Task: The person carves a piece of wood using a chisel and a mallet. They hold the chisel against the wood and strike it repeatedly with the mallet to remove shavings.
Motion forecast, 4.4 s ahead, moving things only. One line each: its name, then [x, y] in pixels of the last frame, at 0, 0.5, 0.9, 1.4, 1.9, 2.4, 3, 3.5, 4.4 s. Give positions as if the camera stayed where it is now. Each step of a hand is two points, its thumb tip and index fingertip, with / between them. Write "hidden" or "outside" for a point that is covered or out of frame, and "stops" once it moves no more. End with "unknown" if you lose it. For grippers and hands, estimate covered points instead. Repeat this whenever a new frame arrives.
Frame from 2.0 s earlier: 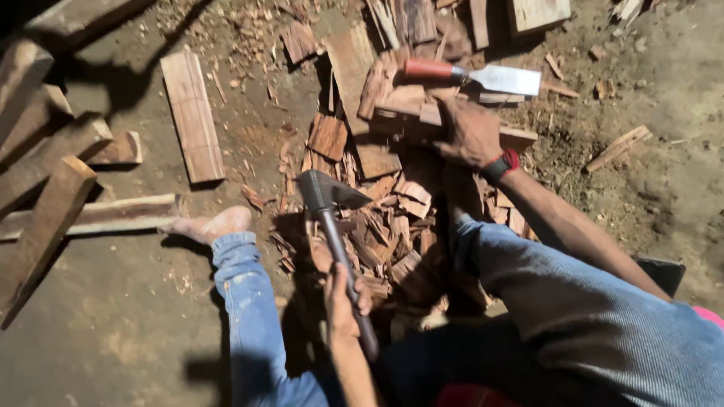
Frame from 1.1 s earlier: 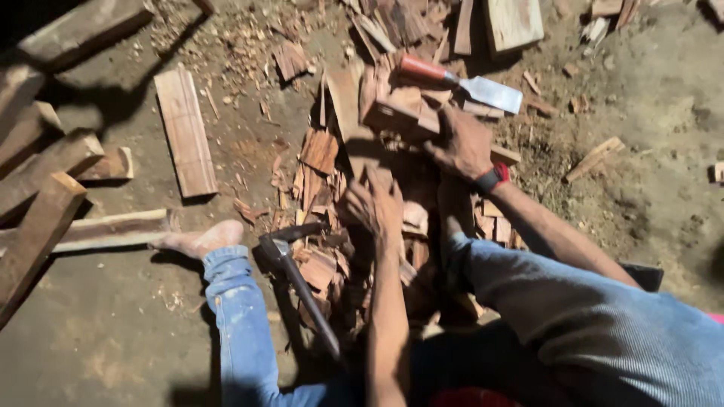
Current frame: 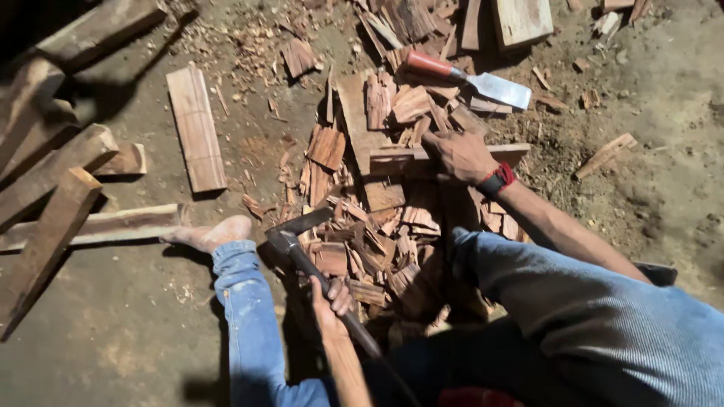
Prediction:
adze with dark wooden handle: [317, 277] [371, 219] [372, 217] [376, 192] [389, 187] [381, 179] [401, 188] [392, 181] [306, 161]
left hand: [318, 280]/[330, 277] [381, 245]/[380, 240] [377, 235]/[382, 241] [379, 212]/[387, 217] [391, 216]/[396, 218] [391, 218]/[395, 215] [402, 205]/[404, 209] [391, 207]/[393, 210] [342, 236]/[350, 219]
right hand: [443, 165]/[428, 131] [434, 164]/[437, 136] [431, 161]/[429, 138] [431, 179]/[429, 138] [428, 181]/[435, 148] [425, 180]/[424, 137] [424, 176]/[426, 146] stops

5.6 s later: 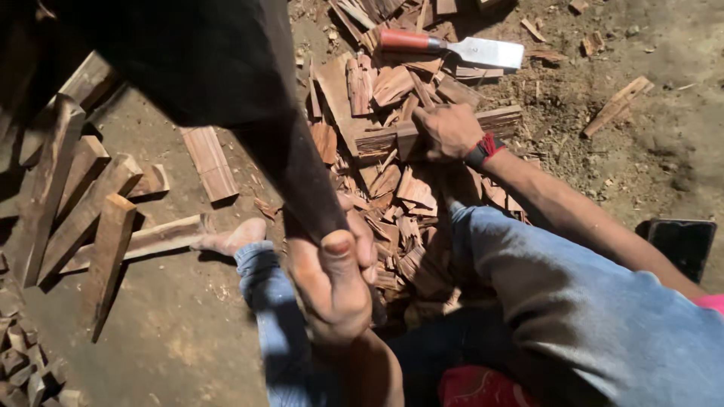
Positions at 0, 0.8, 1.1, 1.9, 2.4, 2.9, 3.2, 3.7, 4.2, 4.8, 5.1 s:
adze with dark wooden handle: [288, 164] [372, 190] [359, 218] [364, 213] [362, 217] [340, 200] [380, 176] [368, 168] [387, 173] [366, 168] [381, 170]
left hand: [339, 246]/[349, 219] [381, 209]/[385, 214] [369, 238]/[379, 243] [376, 234]/[383, 241] [371, 240]/[380, 233] [355, 232]/[364, 226] [391, 202]/[397, 201] [380, 195]/[388, 198] [396, 197]/[400, 198] [382, 201]/[388, 208] [394, 196]/[399, 195]
right hand: [428, 155]/[418, 112] [432, 146]/[425, 111] [416, 149]/[386, 116] [388, 121]/[367, 108] [426, 124]/[432, 76] [429, 154]/[426, 109] [428, 152]/[423, 108] [430, 154]/[427, 112] [430, 154]/[423, 110] [423, 150]/[419, 109] [422, 153]/[421, 111]

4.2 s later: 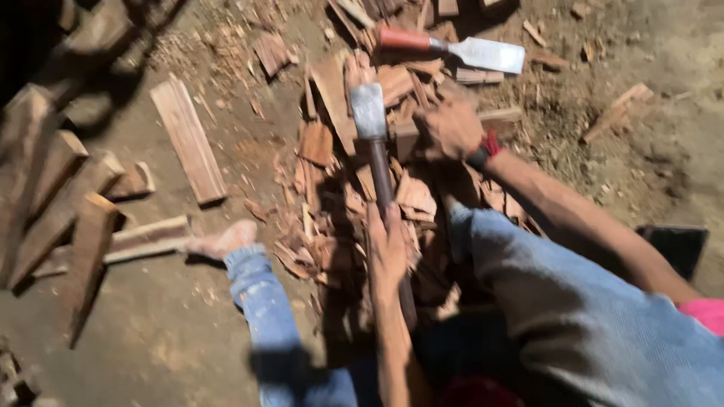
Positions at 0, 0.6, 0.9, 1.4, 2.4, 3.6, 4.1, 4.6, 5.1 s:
adze with dark wooden handle: [380, 176] [359, 171] [375, 173] [378, 175] [357, 174] [345, 173] [340, 185] [366, 182] [356, 175]
left hand: [390, 201]/[394, 202] [375, 206]/[381, 212] [388, 201]/[393, 200] [388, 200]/[393, 207] [368, 209]/[372, 207] [356, 207]/[363, 206] [349, 205]/[358, 211] [374, 210]/[378, 206] [363, 202]/[369, 204]
right hand: [424, 155]/[418, 110] [417, 152]/[414, 109] [415, 155]/[415, 111] [417, 151]/[413, 108] [415, 151]/[419, 113] [423, 148]/[416, 105] [420, 135]/[421, 101] [421, 156]/[415, 95] [417, 150]/[415, 111]

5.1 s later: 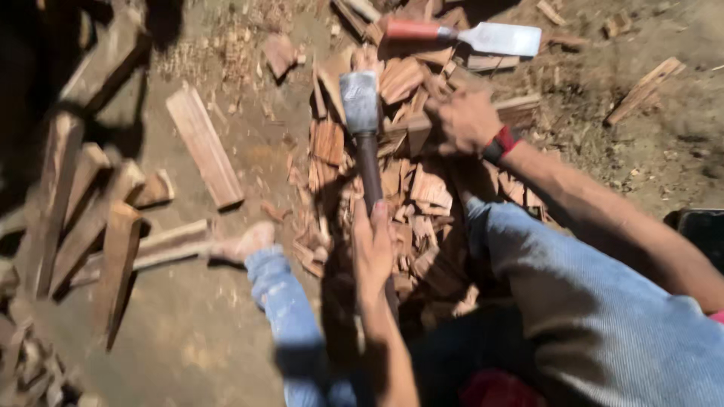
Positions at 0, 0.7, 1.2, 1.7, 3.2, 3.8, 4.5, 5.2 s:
adze with dark wooden handle: [370, 172] [343, 169] [333, 180] [344, 168] [369, 176] [365, 186] [320, 175] [362, 187]
left hand: [379, 199]/[385, 201] [363, 215]/[371, 213] [351, 220]/[361, 222] [359, 208]/[369, 207] [381, 201]/[387, 206] [375, 211]/[383, 214] [340, 222]/[356, 215] [376, 213]/[385, 215]

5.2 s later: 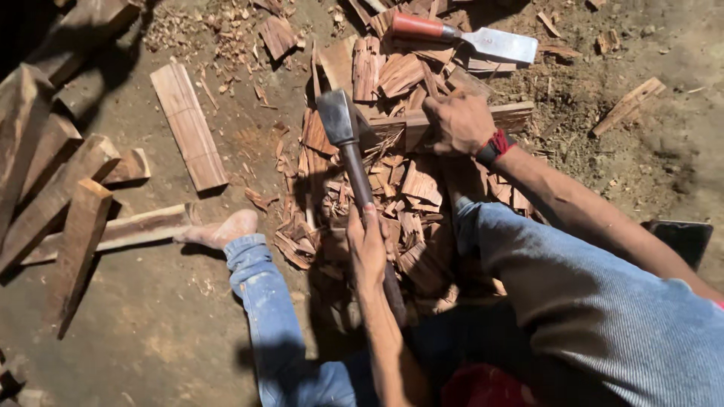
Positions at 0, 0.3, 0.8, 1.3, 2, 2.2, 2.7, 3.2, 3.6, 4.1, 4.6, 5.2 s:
adze with dark wooden handle: [358, 179] [316, 176] [301, 162] [346, 156] [362, 245] [365, 257] [371, 253] [371, 252] [372, 252] [373, 254] [331, 272] [340, 237]
wide chisel with red handle: [463, 36] [463, 36] [463, 36] [463, 36] [463, 36] [463, 36] [463, 36] [467, 30] [376, 49] [348, 94] [383, 118] [424, 36]
left hand: [370, 206]/[378, 208] [349, 223]/[359, 214] [337, 214]/[350, 210] [367, 205]/[376, 205] [372, 273]/[364, 267] [379, 284]/[363, 274] [385, 277]/[371, 271] [390, 275]/[383, 271] [394, 271]/[386, 265] [390, 267]/[388, 257] [366, 283]/[353, 280] [366, 253]/[353, 251]
right hand: [432, 150]/[433, 106] [433, 155]/[428, 101] [435, 151]/[431, 101] [433, 150]/[427, 102] [421, 142]/[422, 81] [436, 144]/[415, 80] [404, 132]/[394, 91] [413, 30]/outside [377, 75]/[376, 47] [350, 117]/[332, 76] [382, 137]/[379, 119] [370, 32]/[383, 21]

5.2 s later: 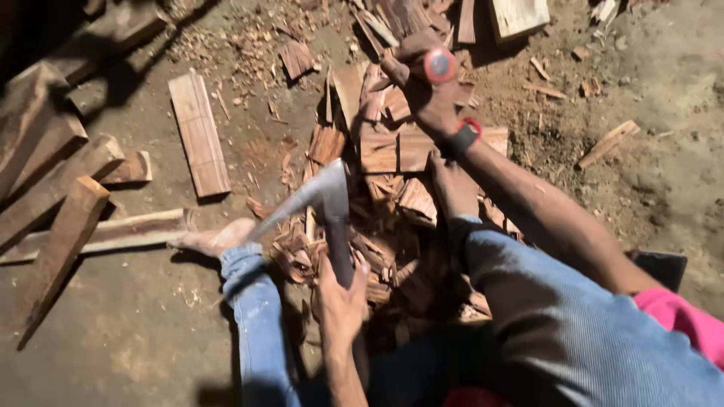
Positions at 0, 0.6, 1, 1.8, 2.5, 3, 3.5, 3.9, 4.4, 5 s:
adze with dark wooden handle: [339, 249] [383, 273] [383, 274] [355, 242] [379, 193] [371, 188] [370, 187] [348, 174] [331, 184] [358, 185]
wide chisel with red handle: [432, 72] [434, 98] [489, 76] [476, 88] stops
left hand: [364, 266]/[351, 264] [402, 290]/[391, 287] [403, 289]/[390, 287] [371, 276]/[377, 273] [388, 227]/[397, 223] [384, 227]/[390, 224] [384, 227]/[392, 227] [369, 226]/[378, 223] [357, 231]/[370, 225] [378, 222]/[385, 228]
right hand: [384, 65]/[396, 57] [395, 118]/[397, 124] [437, 66]/[403, 45] [433, 173]/[423, 131] [431, 173]/[424, 128] [431, 167]/[423, 126] [427, 173]/[425, 126] [427, 173]/[426, 127] stops

